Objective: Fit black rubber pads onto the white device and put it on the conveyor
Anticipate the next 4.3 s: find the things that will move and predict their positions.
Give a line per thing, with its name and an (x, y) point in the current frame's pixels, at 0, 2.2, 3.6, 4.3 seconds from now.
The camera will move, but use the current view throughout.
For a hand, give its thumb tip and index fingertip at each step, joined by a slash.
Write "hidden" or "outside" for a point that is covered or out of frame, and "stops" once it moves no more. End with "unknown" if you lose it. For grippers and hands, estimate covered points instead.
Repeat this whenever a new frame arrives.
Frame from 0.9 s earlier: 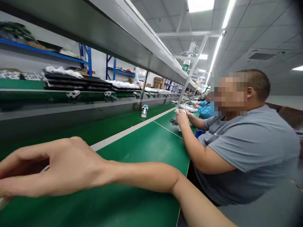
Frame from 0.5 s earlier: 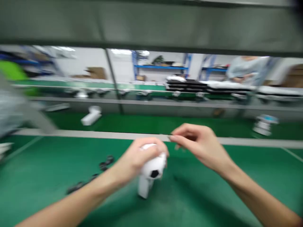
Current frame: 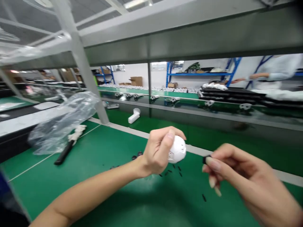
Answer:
white handheld fan with soccer-ball head: (175, 149) (164, 131) hidden (195, 125)
white handheld fan with soccer-ball head: (134, 115) hidden (177, 115) (191, 124)
black pentagonal rubber pad: (207, 160) (170, 126) hidden hidden
black pentagonal rubber pad: hidden (169, 170) (206, 148) (203, 148)
left hand: (177, 131)/(184, 146) (171, 112)/(168, 119) (179, 122)/(179, 111) (207, 153)/(202, 137)
right hand: (204, 157)/(206, 170) (171, 167)/(171, 172) (205, 151)/(205, 147) (204, 149)/(204, 154)

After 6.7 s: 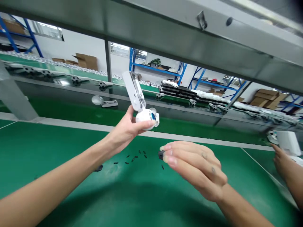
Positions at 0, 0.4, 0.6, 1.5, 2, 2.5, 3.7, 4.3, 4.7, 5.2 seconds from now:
white handheld fan with soccer-ball head: (140, 105) (152, 114) (156, 117) (160, 121) (158, 120) (147, 117) (25, 143) (69, 147) (106, 143) (130, 141)
black pentagonal rubber pad: (161, 154) (171, 128) (167, 124) (164, 134) hidden hidden (42, 163) (80, 169) (112, 164) (134, 161)
black pentagonal rubber pad: hidden hidden hidden hidden hidden hidden hidden (115, 166) (148, 159) (157, 175)
left hand: (157, 121)/(147, 107) (169, 138)/(160, 124) (168, 139)/(161, 125) (168, 141)/(158, 129) (167, 135)/(157, 129) (162, 133)/(156, 131) (75, 172)/(61, 153) (94, 182)/(87, 157) (119, 179)/(119, 152) (142, 171)/(136, 153)
right hand: (172, 159)/(162, 167) (174, 128)/(172, 129) (171, 127)/(166, 125) (164, 137)/(164, 136) (159, 136)/(163, 138) (161, 137)/(156, 126) (100, 171)/(103, 167) (119, 164)/(123, 167) (147, 159)/(152, 164) (160, 170)/(162, 176)

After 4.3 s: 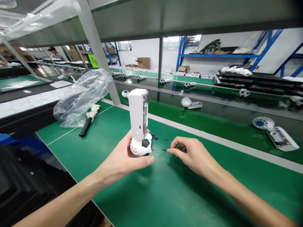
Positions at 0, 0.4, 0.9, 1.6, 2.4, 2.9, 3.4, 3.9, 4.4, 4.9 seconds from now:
white handheld fan with soccer-ball head: (140, 125) (164, 128) (184, 133) (210, 153) (209, 155) (195, 167) (191, 184) (198, 195) (191, 199) (192, 198)
black pentagonal rubber pad: (145, 143) (168, 148) (188, 154) hidden hidden hidden hidden hidden hidden hidden
black pentagonal rubber pad: (165, 150) (200, 157) (222, 183) (219, 180) (227, 184) (225, 172) (224, 163) (191, 167) (183, 170) (186, 169)
left hand: (155, 157)/(148, 136) (178, 165)/(172, 140) (199, 168)/(188, 147) (221, 203)/(207, 175) (222, 206)/(208, 177) (188, 160)/(184, 147) (175, 155)/(186, 152) (185, 164)/(189, 163) (189, 147)/(186, 164) (187, 143)/(188, 164)
right hand: (168, 150)/(172, 154) (200, 157)/(203, 164) (227, 180)/(230, 188) (248, 201)/(223, 196) (260, 203)/(232, 197) (268, 209)/(248, 192) (227, 162)/(229, 170) (194, 166)/(195, 170) (183, 170)/(186, 174) (185, 169)/(189, 172)

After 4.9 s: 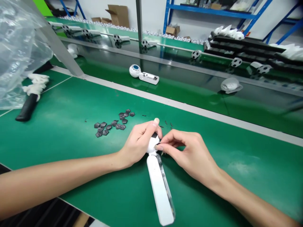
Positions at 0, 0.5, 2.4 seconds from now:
white handheld fan with soccer-ball head: (158, 177) (156, 177) (223, 89)
right hand: (156, 146)/(159, 150) (151, 150)/(158, 154) (214, 100)/(202, 101)

